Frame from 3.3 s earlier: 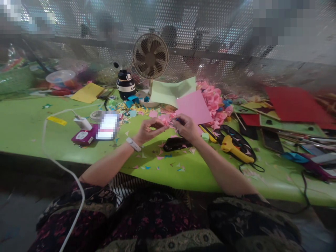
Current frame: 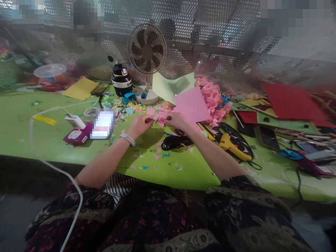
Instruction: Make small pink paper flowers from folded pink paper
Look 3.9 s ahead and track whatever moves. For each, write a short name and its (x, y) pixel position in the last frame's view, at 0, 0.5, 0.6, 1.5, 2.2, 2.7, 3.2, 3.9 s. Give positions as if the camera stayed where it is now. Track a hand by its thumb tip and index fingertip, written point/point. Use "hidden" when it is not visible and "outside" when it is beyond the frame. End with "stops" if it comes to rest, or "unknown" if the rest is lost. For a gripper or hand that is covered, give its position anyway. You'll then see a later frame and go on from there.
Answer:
yellow hot glue gun: (230, 145) (230, 145) (230, 145) (230, 145) (230, 146) (229, 145) (252, 134) (182, 123)
left hand: (155, 122)/(153, 123) (158, 119)/(159, 114) (160, 122)/(160, 116) (160, 119)/(154, 119) (159, 119)/(153, 119) (158, 119)/(154, 120) stops
right hand: (166, 122)/(167, 122) (167, 123)/(166, 122) (167, 125)/(166, 124) (189, 119)/(187, 120) (229, 151)/(232, 146) (229, 151)/(233, 144) (240, 137)/(241, 132) (174, 129)/(172, 122)

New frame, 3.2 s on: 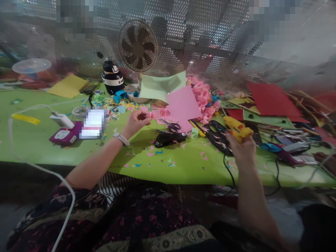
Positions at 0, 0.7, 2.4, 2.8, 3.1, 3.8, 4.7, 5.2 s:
yellow hot glue gun: (238, 130) (173, 119) (172, 122) (172, 122) (172, 121) (190, 118) (216, 139) (218, 140)
right hand: (227, 132)/(229, 128) (166, 126)/(164, 119) (165, 129)/(167, 126) (165, 128)/(166, 124) (165, 128)/(166, 124) (178, 125)/(177, 121) (211, 135)/(212, 133) (156, 132)/(155, 131)

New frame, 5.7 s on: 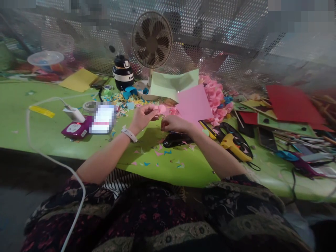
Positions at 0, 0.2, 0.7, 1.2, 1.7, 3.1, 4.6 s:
left hand: (159, 111)/(157, 113) (159, 110)/(157, 112) (164, 117)/(162, 112) (164, 116)/(160, 112) (165, 116)/(160, 113) (166, 120)/(162, 115) (166, 120)/(162, 114)
right hand: (164, 130)/(162, 130) (162, 123)/(164, 123) (164, 112)/(167, 113) (165, 111)/(168, 114) (166, 112)/(167, 114) (167, 118)/(166, 115) (168, 117)/(166, 118)

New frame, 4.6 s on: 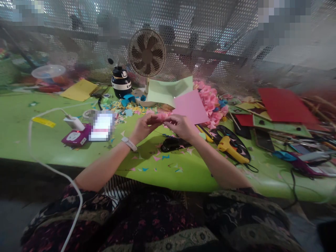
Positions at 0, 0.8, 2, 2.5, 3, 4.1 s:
small pink paper flower piece: (163, 118) (162, 118) (154, 117) hidden hidden (166, 121)
left hand: (162, 125)/(158, 120) (163, 122)/(158, 123) (161, 118)/(157, 120) (159, 117)/(158, 119) (158, 118)/(157, 121) (165, 128)/(163, 129)
right hand: (164, 123)/(163, 124) (165, 116)/(164, 117) (154, 120)/(153, 111) (106, 134)/(101, 121) (147, 126)/(137, 115) (170, 124)/(168, 118)

